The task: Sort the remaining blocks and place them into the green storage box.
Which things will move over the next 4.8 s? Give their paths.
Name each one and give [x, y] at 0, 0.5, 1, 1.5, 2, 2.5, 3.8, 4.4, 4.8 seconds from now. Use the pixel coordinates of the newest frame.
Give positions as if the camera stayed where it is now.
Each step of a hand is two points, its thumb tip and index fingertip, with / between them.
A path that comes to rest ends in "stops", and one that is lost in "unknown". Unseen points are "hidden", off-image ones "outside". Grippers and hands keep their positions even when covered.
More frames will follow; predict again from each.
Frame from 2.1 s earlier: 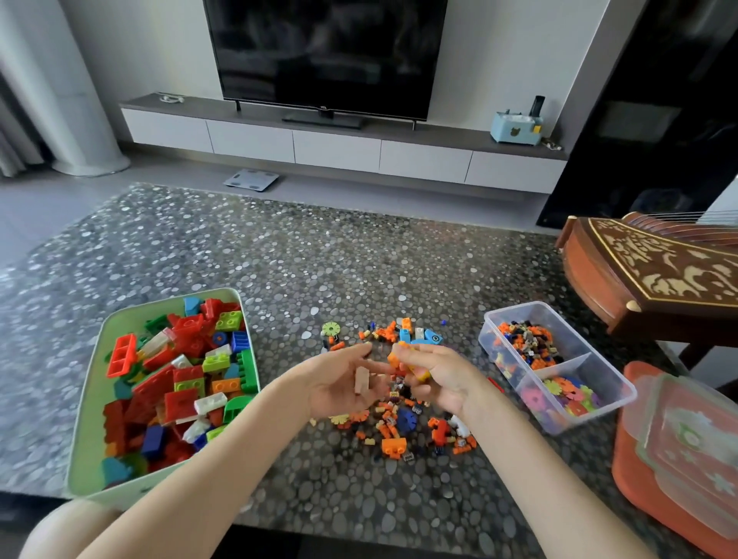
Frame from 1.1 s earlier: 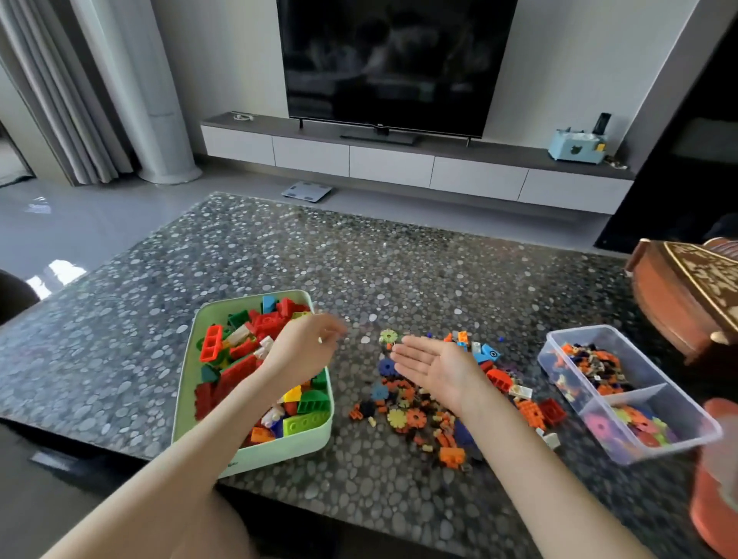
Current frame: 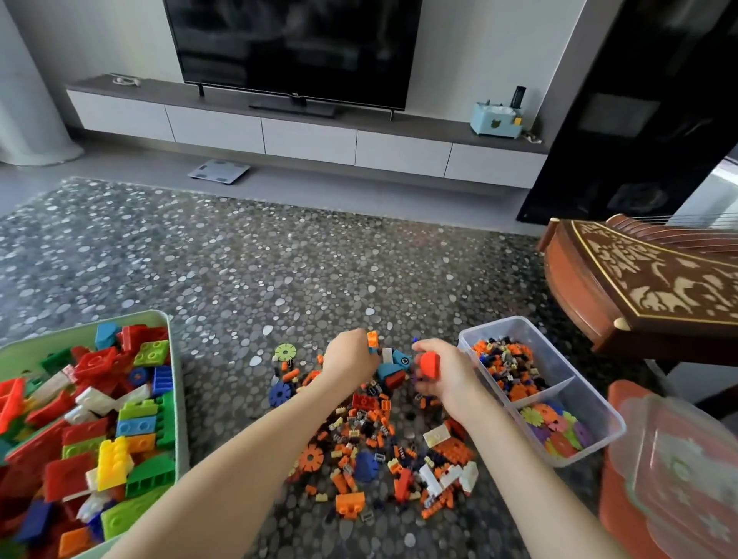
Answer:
rounded red block: [429, 364] [442, 382] [429, 382] [416, 382] [302, 392] [78, 533] stops
small light blue block: [400, 358] [427, 362] [416, 367] [405, 374] [296, 379] hidden hidden hidden hidden
long light blue block: [389, 370] [380, 366] [372, 362] [341, 350] [182, 385] [5, 433] hidden hidden hidden
small white block: hidden [385, 357] [384, 357] [395, 351] [271, 370] hidden hidden hidden hidden
cream rectangular block: [436, 436] [436, 436] [436, 436] [436, 436] [436, 436] [436, 436] [437, 437] [469, 457] hidden
square red block: [465, 426] [465, 426] [465, 426] [465, 426] [465, 426] [465, 426] [465, 426] [465, 426] [454, 414]
left hand: [370, 350]/[362, 351] [390, 360]/[379, 349] [373, 371]/[358, 351] [374, 343]/[360, 361] [239, 338]/[239, 350] [76, 364]/[88, 370] [376, 342]/[383, 338] [406, 398]/[414, 405] [449, 485]/[441, 456]
right hand: [419, 345]/[410, 350] [427, 346]/[428, 371] [390, 345]/[395, 364] [387, 348]/[388, 360] [268, 365]/[256, 359] [158, 365]/[155, 370] [436, 436]/[437, 409] [451, 449]/[472, 461] [455, 412]/[468, 403]

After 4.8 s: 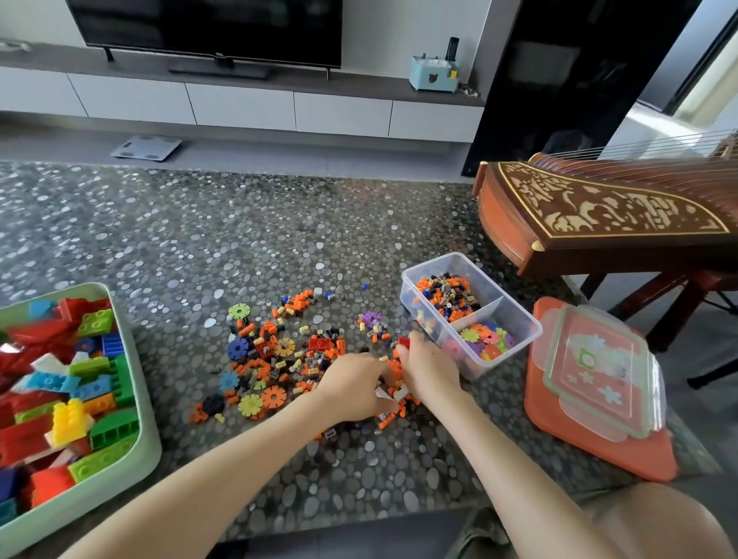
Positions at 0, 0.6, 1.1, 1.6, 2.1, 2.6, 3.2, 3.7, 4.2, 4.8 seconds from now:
square red block: [404, 343] [425, 372] [369, 366] [304, 359] hidden hidden hidden hidden hidden hidden
white rectangular block: [384, 394] [355, 361] [318, 350] hidden hidden hidden hidden hidden hidden hidden
white rectangular block: [400, 393] [400, 393] [384, 387] [284, 337] [42, 368] hidden hidden hidden hidden hidden
narrow red block: [356, 409] [356, 409] [356, 409] [356, 409] [356, 409] [356, 409] [356, 409] [356, 409] [356, 409] [373, 385]
left hand: [400, 397]/[393, 377] [361, 338]/[350, 361] [326, 336]/[327, 340] [160, 350]/[162, 340] outside/[30, 353] [216, 336]/[233, 330] [284, 340]/[260, 338] [275, 324]/[283, 339] [295, 334]/[292, 349] [321, 407]/[317, 392]
right hand: [403, 340]/[414, 331] [419, 370]/[427, 368] [377, 377]/[386, 373] [280, 336]/[281, 351] [30, 360]/[43, 366] [312, 334]/[315, 330] [421, 361]/[413, 371] [392, 381]/[401, 379] [362, 383]/[369, 387] [339, 383]/[343, 390]

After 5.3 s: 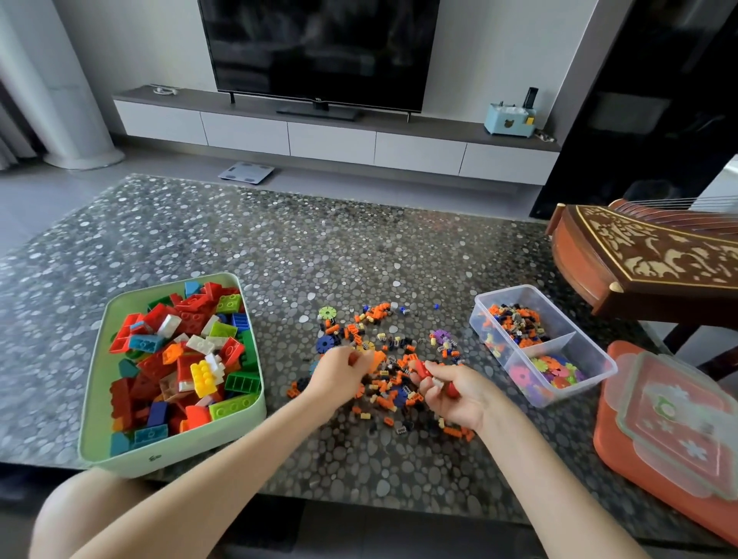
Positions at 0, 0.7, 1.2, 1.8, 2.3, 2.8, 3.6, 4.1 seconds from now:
orange building block: [376, 361] [196, 359] [216, 367] stops
narrow red block: [421, 369] [220, 335] hidden hidden hidden hidden hidden hidden
yellow-green flower disc: [336, 391] [336, 391] [336, 391] [335, 390] [382, 351] hidden hidden hidden
light blue flower disc: [318, 369] [318, 369] [318, 369] [325, 362] [331, 355] hidden hidden hidden
red flower disc: hidden hidden hidden hidden [340, 400] [342, 402] [323, 338] hidden
left hand: [373, 347]/[364, 376] [195, 341]/[193, 359] [226, 297]/[245, 299] [327, 361]/[321, 356] [337, 347]/[337, 345] [344, 392]/[341, 383] [326, 344]/[327, 332] [325, 297]/[316, 303]
right hand: [423, 368]/[409, 369] [240, 290]/[212, 332] [331, 313]/[317, 318] [328, 391]/[339, 375] [391, 349]/[376, 354] [356, 390]/[351, 372] [378, 330]/[366, 334] [364, 353]/[377, 346]

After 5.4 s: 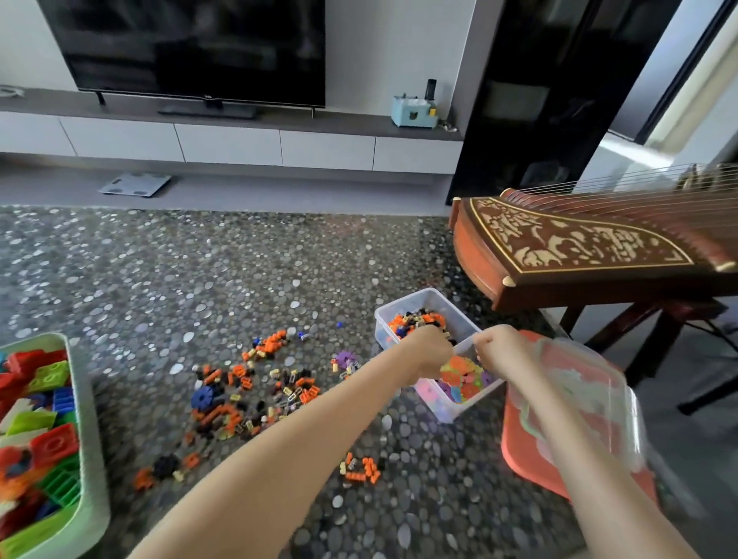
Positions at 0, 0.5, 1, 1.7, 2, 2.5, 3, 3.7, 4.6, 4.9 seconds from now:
purple flower disc: [344, 358] [343, 355] [342, 367] [340, 386] hidden hidden hidden [397, 406] hidden hidden
dark blue flower disc: [295, 444] [295, 444] [295, 444] [295, 444] [295, 444] [294, 441] [296, 438] [385, 383] [468, 386] hidden
olive green flower disc: [226, 428] [226, 428] [226, 428] [226, 428] [226, 428] [226, 428] [240, 404] [261, 368] hidden hidden
bunch of tiny orange and black bricks: [265, 398] [265, 398] [265, 398] [265, 398] [265, 398] [265, 398] [265, 398] [265, 398] [265, 398] [278, 416]
right hand: [482, 348]/[472, 357] [337, 352]/[349, 353] [348, 355]/[349, 369] [324, 396]/[332, 381] [321, 385]/[333, 382] [292, 429]/[287, 412] [292, 445]/[303, 434] [385, 383]/[388, 392] [347, 471]/[374, 393] [286, 452]/[329, 370]

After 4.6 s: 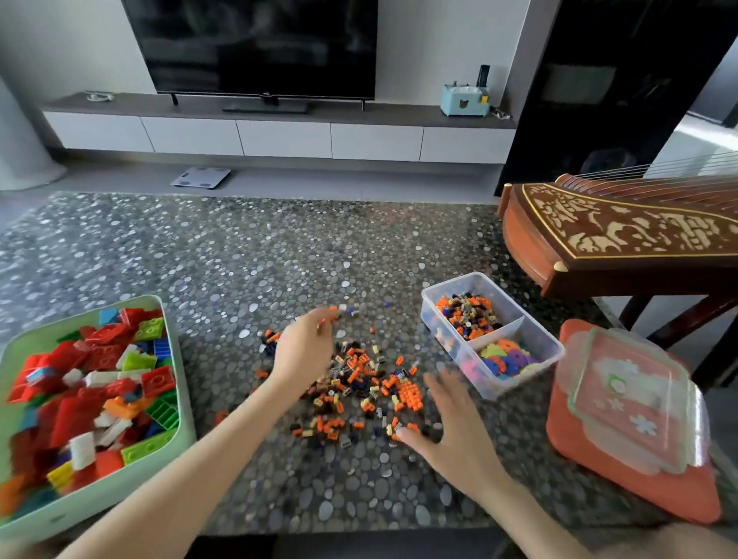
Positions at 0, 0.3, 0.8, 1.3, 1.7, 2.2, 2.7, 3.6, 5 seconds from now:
bunch of tiny orange and black bricks: [360, 386] [337, 378] [331, 368] [345, 373] [344, 366] [332, 365] [334, 371] [322, 397] [316, 393]
left hand: [324, 318]/[338, 309] [279, 396]/[250, 367] [321, 365]/[315, 358] [325, 356]/[321, 348] [324, 356]/[320, 345] [294, 340]/[289, 326] [310, 333]/[312, 317] [318, 346]/[315, 343] [310, 329]/[304, 335]
right hand: [396, 426]/[421, 365] [341, 408]/[379, 342] [334, 378]/[343, 368] [360, 325]/[364, 350] [478, 266]/[466, 276] [442, 286]/[435, 310] [331, 311]/[330, 304] [334, 369]/[340, 368] [343, 405]/[365, 356]

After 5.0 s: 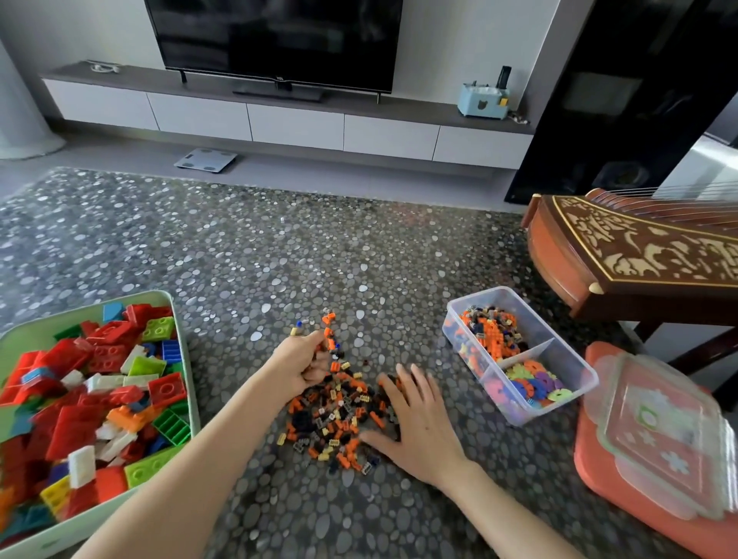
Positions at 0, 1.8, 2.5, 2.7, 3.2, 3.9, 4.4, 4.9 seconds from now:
bunch of tiny orange and black bricks: [337, 413] [359, 363] [359, 363] [343, 396] [336, 370] [341, 379] [357, 390] [357, 390]
handful of tiny bricks: hidden hidden hidden hidden hidden [353, 373] [400, 349] [518, 300]
handful of tiny bricks: hidden hidden hidden hidden hidden [333, 373] [338, 354] [345, 328]
left hand: [325, 338]/[321, 345] [483, 290]/[489, 290] [337, 388]/[311, 347] [358, 438]/[328, 381] [331, 320]/[317, 303] [352, 370]/[329, 374] [333, 345]/[326, 350] [349, 318]/[348, 319]
right hand: [362, 425]/[382, 370] [511, 277]/[500, 298] [371, 475]/[412, 389] [381, 400]/[404, 358] [328, 469]/[366, 375] [352, 381]/[358, 376] [409, 330]/[403, 351] [531, 283]/[521, 293]

